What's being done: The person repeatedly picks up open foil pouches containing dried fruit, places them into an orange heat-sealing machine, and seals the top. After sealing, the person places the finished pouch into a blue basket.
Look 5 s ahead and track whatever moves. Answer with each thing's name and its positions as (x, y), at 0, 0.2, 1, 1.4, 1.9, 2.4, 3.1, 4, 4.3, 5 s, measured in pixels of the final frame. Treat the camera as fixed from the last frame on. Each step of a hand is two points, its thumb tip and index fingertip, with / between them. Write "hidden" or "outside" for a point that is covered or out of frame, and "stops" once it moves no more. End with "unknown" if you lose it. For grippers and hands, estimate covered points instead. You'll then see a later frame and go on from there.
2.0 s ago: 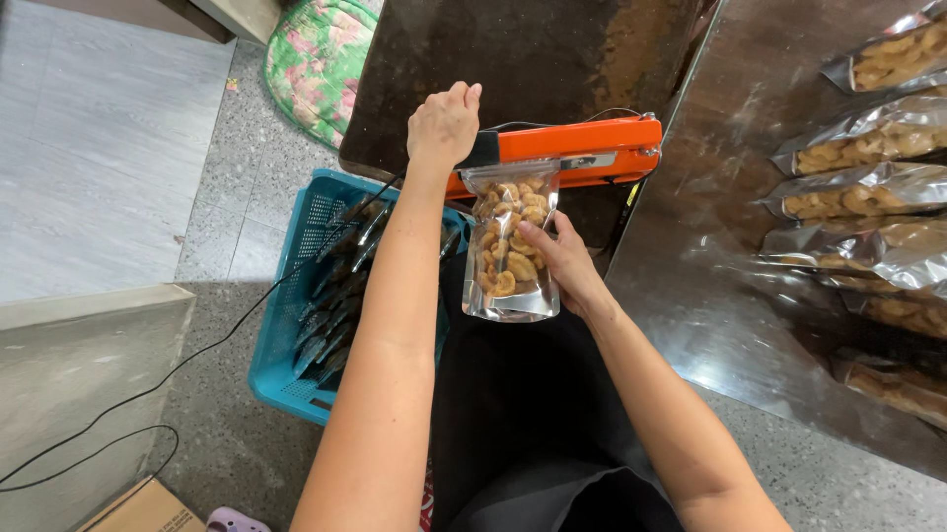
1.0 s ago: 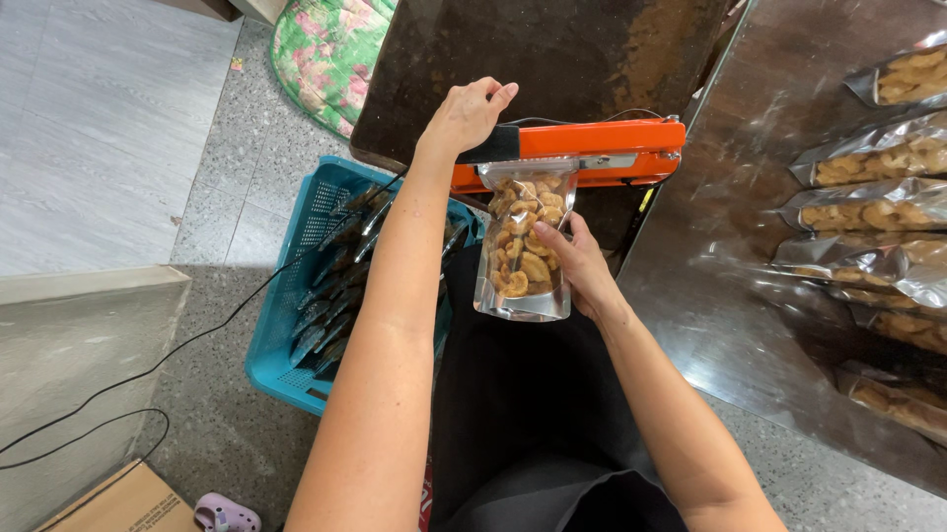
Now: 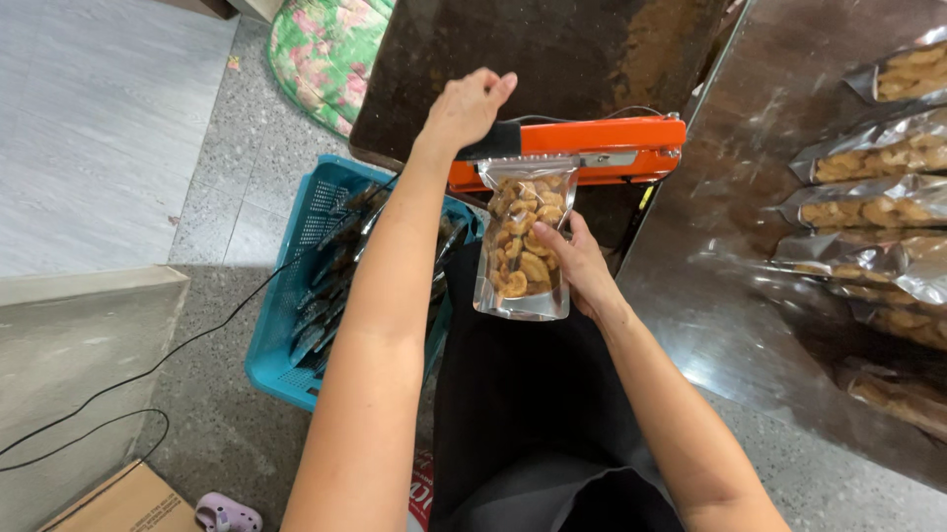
orange heat sealer with black-handled lever: (574, 143) (571, 116) (571, 116) (571, 116) (571, 116) (571, 116) (571, 116) (608, 122) stops
foil pouch of dried fruit: (525, 239) (520, 235) (342, 362) (356, 353) (362, 361) stops
foil pouch of dried fruit: hidden hidden hidden hidden hidden outside (759, 316) (597, 224) (601, 223) (592, 224)
left hand: (516, 74)/(500, 83) (522, 36)/(511, 15) (361, 361)/(330, 376) (389, 359)/(343, 368) (436, 289)/(418, 279) outside (716, 216)/(716, 214) (547, 42)/(527, 64) (539, 48)/(522, 70) (538, 56)/(527, 79)
right hand: (539, 224)/(544, 210) (533, 231)/(540, 211) (459, 339)/(460, 291) (571, 339)/(580, 292) (767, 357)/(794, 329) outside (739, 339)/(738, 276) (612, 209)/(586, 203) stops

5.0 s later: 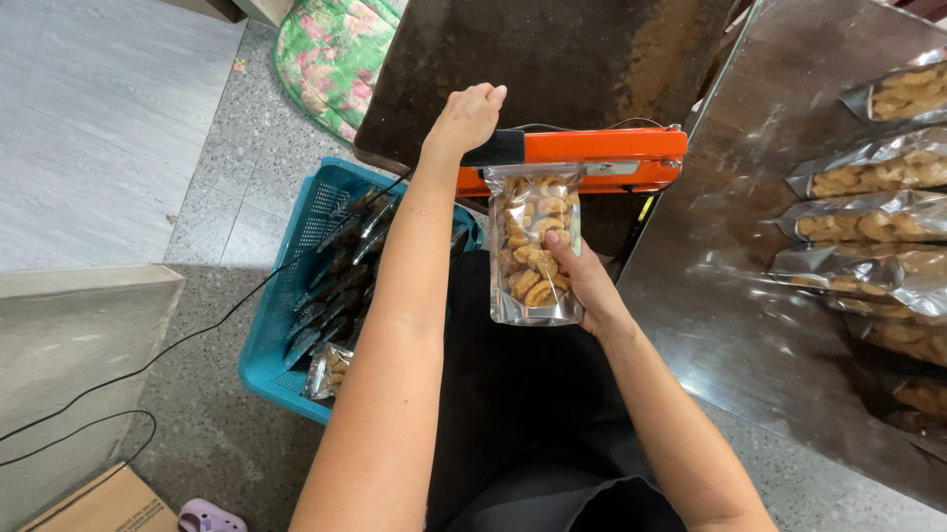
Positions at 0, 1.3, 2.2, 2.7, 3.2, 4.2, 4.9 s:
orange heat sealer with black-handled lever: (574, 151) (577, 151) (572, 132) stops
foil pouch of dried fruit: (536, 244) (536, 243) (429, 296) (360, 319) (368, 322) (361, 327) (361, 327)
foil pouch of dried fruit: hidden hidden hidden hidden hidden outside (646, 308)
left hand: (501, 86)/(493, 106) (498, 87)/(492, 84) (429, 330)/(404, 297) (377, 322)/(342, 336) (407, 321)/(375, 317) outside (620, 203)/(623, 215)
right hand: (551, 232)/(538, 225) (552, 232)/(541, 222) (436, 302)/(438, 287) (513, 305)/(520, 267) (629, 310)/(638, 275) outside (666, 333)/(659, 284)

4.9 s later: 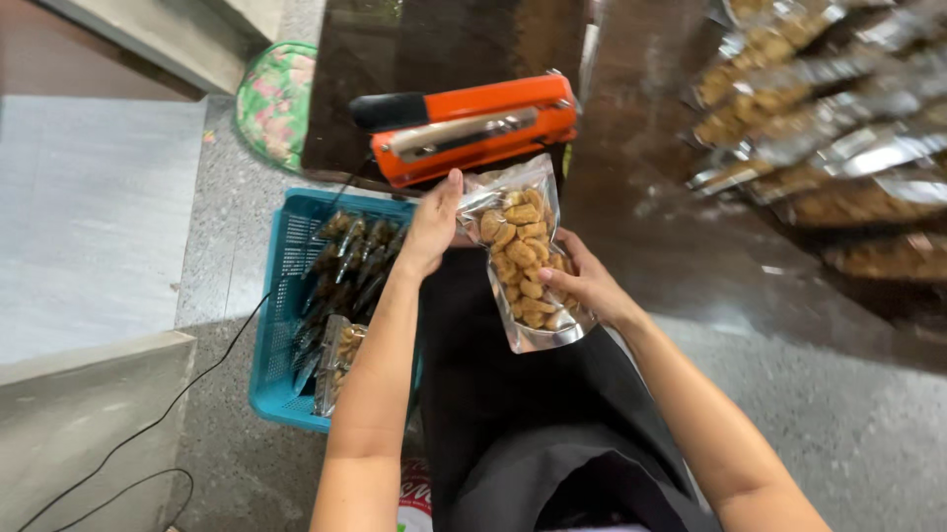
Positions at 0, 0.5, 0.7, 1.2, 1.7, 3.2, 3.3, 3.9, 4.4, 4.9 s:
orange heat sealer with black-handled lever: (471, 123) (494, 128) (493, 128) (495, 129) (493, 131) (494, 130) (494, 130) (479, 121) stops
foil pouch of dried fruit: (524, 254) (446, 202) (432, 191) (434, 186) (433, 196) (426, 198) (426, 198) (422, 222) (348, 330) (363, 305)
left hand: (462, 165)/(484, 178) (407, 56)/(395, 63) (409, 69)/(400, 77) (408, 81)/(402, 92) (404, 83)/(404, 95) (413, 89)/(417, 99) (413, 90)/(417, 100) (378, 49)/(372, 30) (366, 339)/(353, 330) (379, 299)/(349, 317)
right hand: (542, 271)/(545, 234) (475, 196)/(471, 201) (464, 184)/(458, 190) (466, 174)/(459, 182) (463, 188)/(464, 190) (458, 186)/(462, 190) (459, 186)/(463, 190) (453, 215)/(460, 212) (376, 327)/(391, 289) (480, 280)/(485, 250)

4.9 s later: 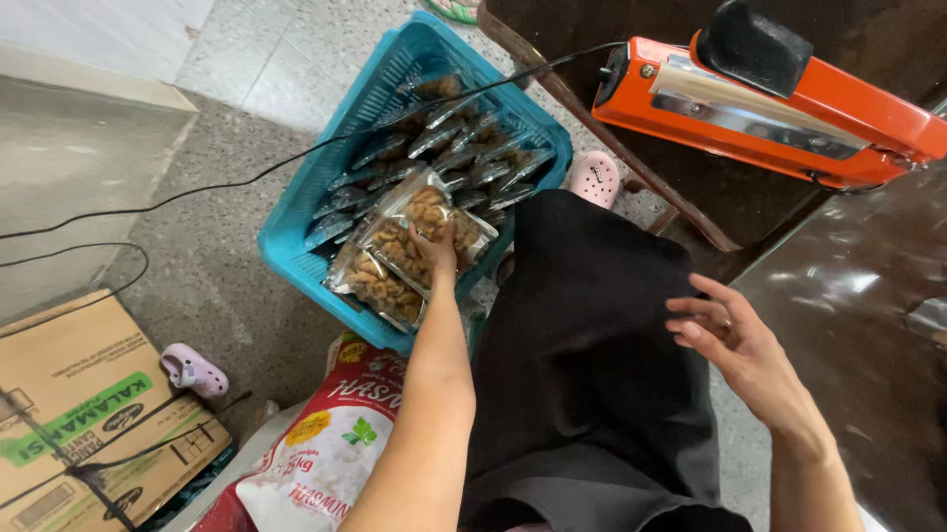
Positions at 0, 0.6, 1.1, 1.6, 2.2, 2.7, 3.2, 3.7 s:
orange heat sealer with black-handled lever: (777, 106) (777, 106) (777, 106) (777, 106) (777, 106) (812, 132) (789, 132) (775, 134)
foil pouch of dried fruit: (438, 222) (477, 235) (477, 235) (477, 235) (477, 235) hidden hidden hidden
foil pouch of dried fruit: hidden hidden outside outside outside (770, 286) (759, 243) (762, 248)
left hand: (451, 219)/(406, 220) (546, 194)/(533, 184) outside outside outside outside (811, 23)/(777, 27) (771, 23)/(740, 32)
right hand: (688, 324)/(694, 279) (854, 348)/(884, 311) outside outside outside (824, 271)/(782, 251) (821, 204)/(773, 196) (819, 215)/(772, 206)

